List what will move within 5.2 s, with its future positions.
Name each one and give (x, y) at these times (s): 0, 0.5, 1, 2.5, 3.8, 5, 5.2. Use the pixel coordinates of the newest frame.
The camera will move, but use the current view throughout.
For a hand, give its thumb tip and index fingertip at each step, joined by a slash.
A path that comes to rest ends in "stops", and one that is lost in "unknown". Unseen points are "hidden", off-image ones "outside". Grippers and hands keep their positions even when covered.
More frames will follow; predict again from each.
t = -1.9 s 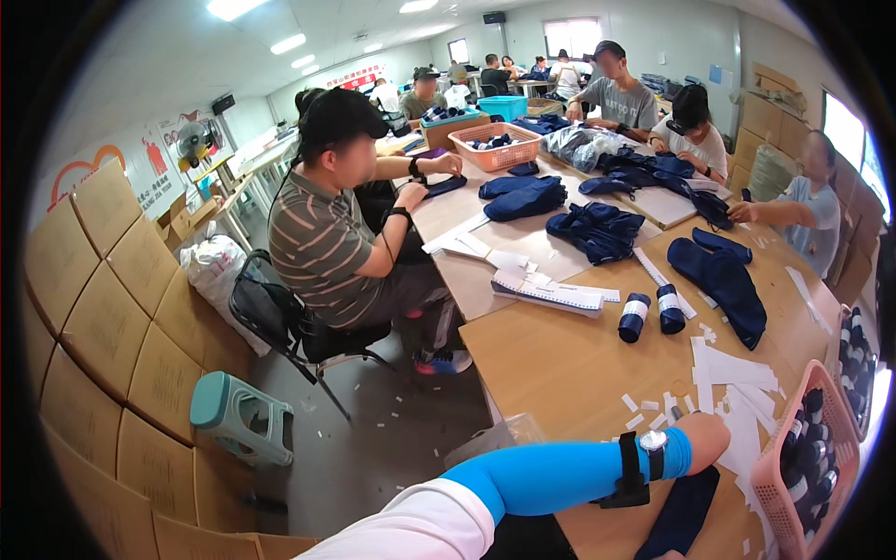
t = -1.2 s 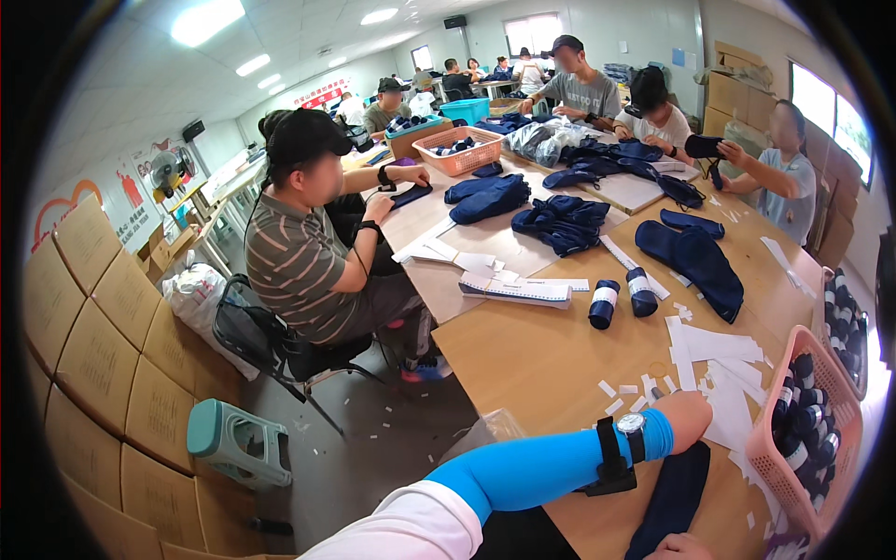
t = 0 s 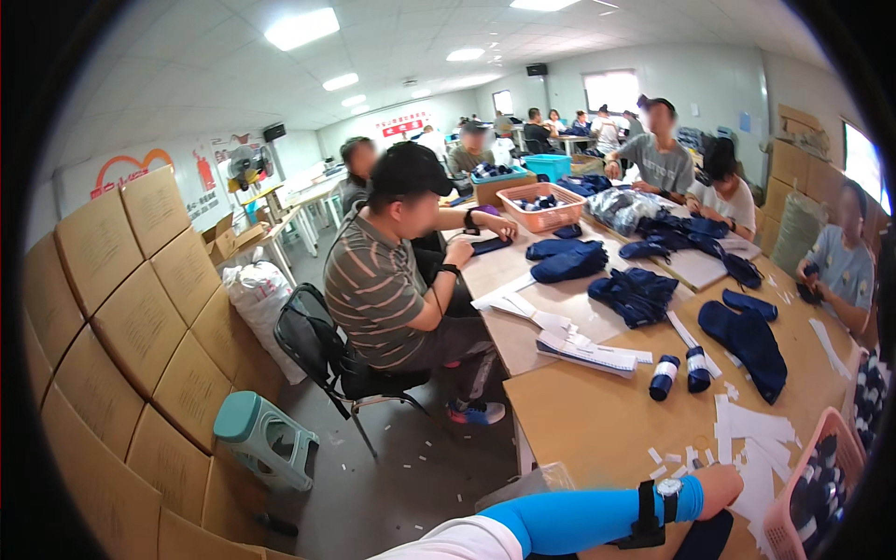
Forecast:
left hand: (714, 505)/(720, 504) (717, 502)/(722, 502) (714, 503)/(722, 504) (710, 502)/(716, 496) (703, 522)/(712, 516) (711, 528)/(709, 521) (712, 526)/(710, 520)

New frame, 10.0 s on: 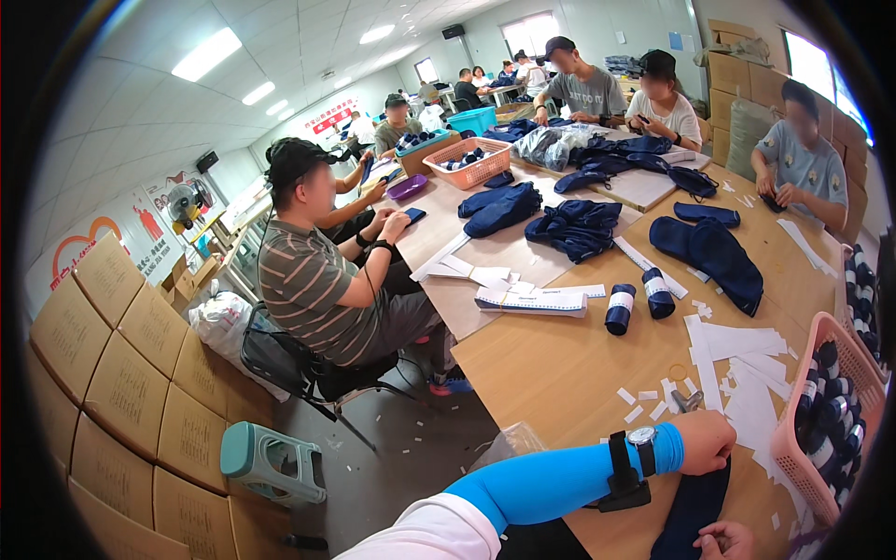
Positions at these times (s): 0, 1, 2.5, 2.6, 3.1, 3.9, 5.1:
right hand: (705, 537)/(702, 530) (705, 537)/(703, 530) (705, 537)/(701, 530) (705, 538)/(701, 530) (705, 537)/(701, 530) (703, 542)/(698, 540) (682, 529)/(676, 523)

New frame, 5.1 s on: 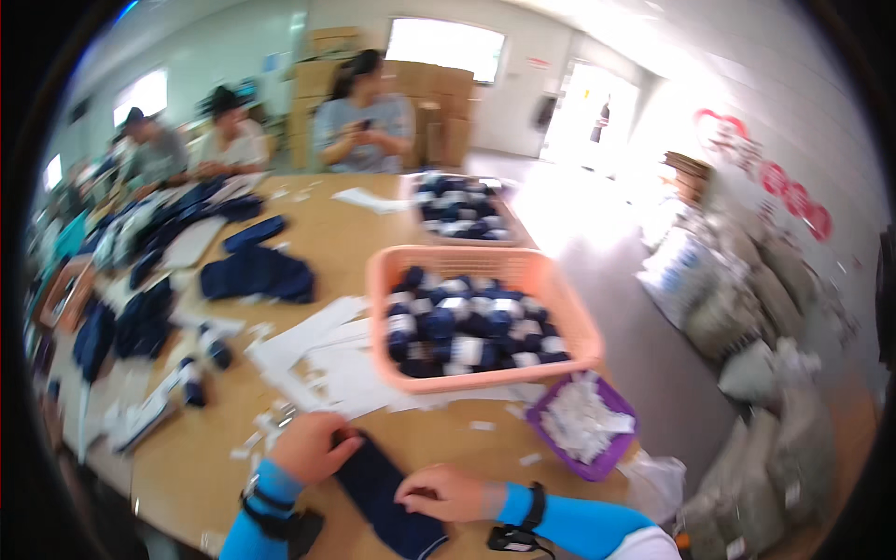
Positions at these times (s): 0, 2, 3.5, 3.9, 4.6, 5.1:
left hand: (359, 446)/(350, 441) (251, 388)/(248, 379) (182, 449)/(177, 444) (172, 387)/(161, 373) (170, 321)/(166, 318) (279, 547)/(276, 517)
right hand: (410, 502)/(403, 500) (436, 475)/(432, 478) (434, 477)/(430, 479) (431, 476)/(426, 479) (434, 475)/(427, 478) (460, 485)/(452, 482)

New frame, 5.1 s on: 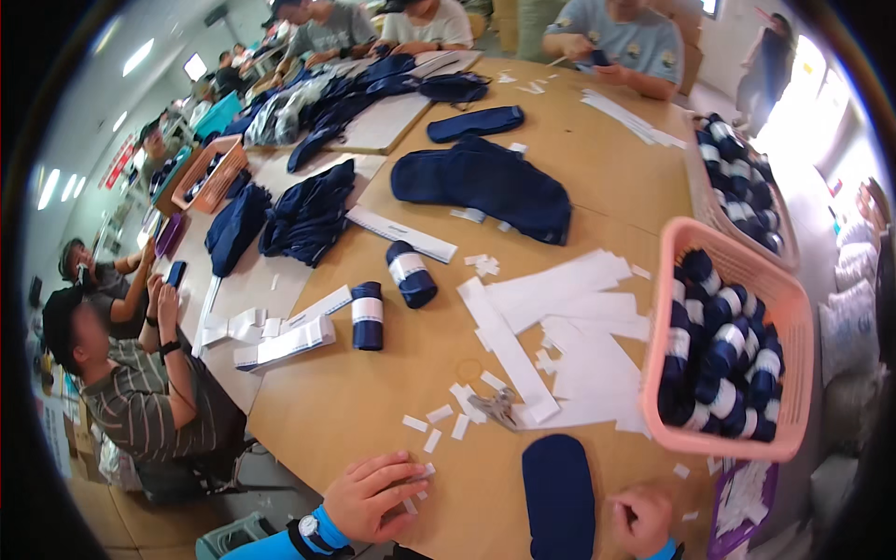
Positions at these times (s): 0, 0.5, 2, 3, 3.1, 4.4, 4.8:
bundle of black cables: hidden hidden hidden hidden hidden (99, 464) (136, 432)
left hand: (411, 511)/(423, 486) (428, 511)/(440, 486) (312, 522)/(328, 508) (268, 462)/(275, 467) (268, 458)/(275, 461) unknown
right hand: (615, 504)/(611, 499) (616, 496)/(615, 492) (632, 494)/(636, 483) (530, 468)/(546, 455) (535, 491)/(549, 477) (203, 466)/(253, 402) (302, 407)/(323, 386)

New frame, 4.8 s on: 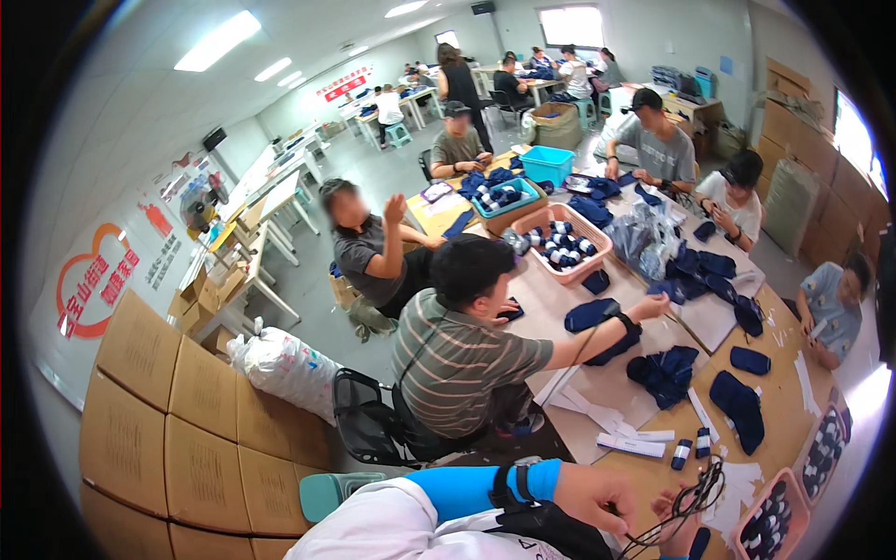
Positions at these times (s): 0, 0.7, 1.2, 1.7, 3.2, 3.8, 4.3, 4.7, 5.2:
stack of navy eye masks: (690, 270) (690, 270) (690, 270) (685, 272) (684, 358) (710, 453) (685, 450) (684, 437) (684, 437)
single navy eye mask: hidden hidden hidden hidden hidden hidden hidden (669, 429) (709, 417)
bundle of black cables: (689, 504) (709, 501) (698, 495) (665, 504) (692, 498) (708, 556) (716, 540) (721, 520) (721, 499)
left hand: (624, 531)/(621, 537) (600, 488)/(597, 488) (671, 356)/(676, 349) (683, 306)/(683, 269) (640, 379)/(646, 376) (679, 450)/(681, 433) (658, 428)/(655, 422) (668, 415)/(663, 410) (706, 402)/(707, 390)
right hand: (686, 493)/(678, 483) (711, 524)/(705, 508) (706, 519)/(700, 507) (673, 522)/(661, 516) (695, 516)/(685, 506) outside outside/(710, 547) (726, 541)/(717, 528) (727, 513)/(712, 509)

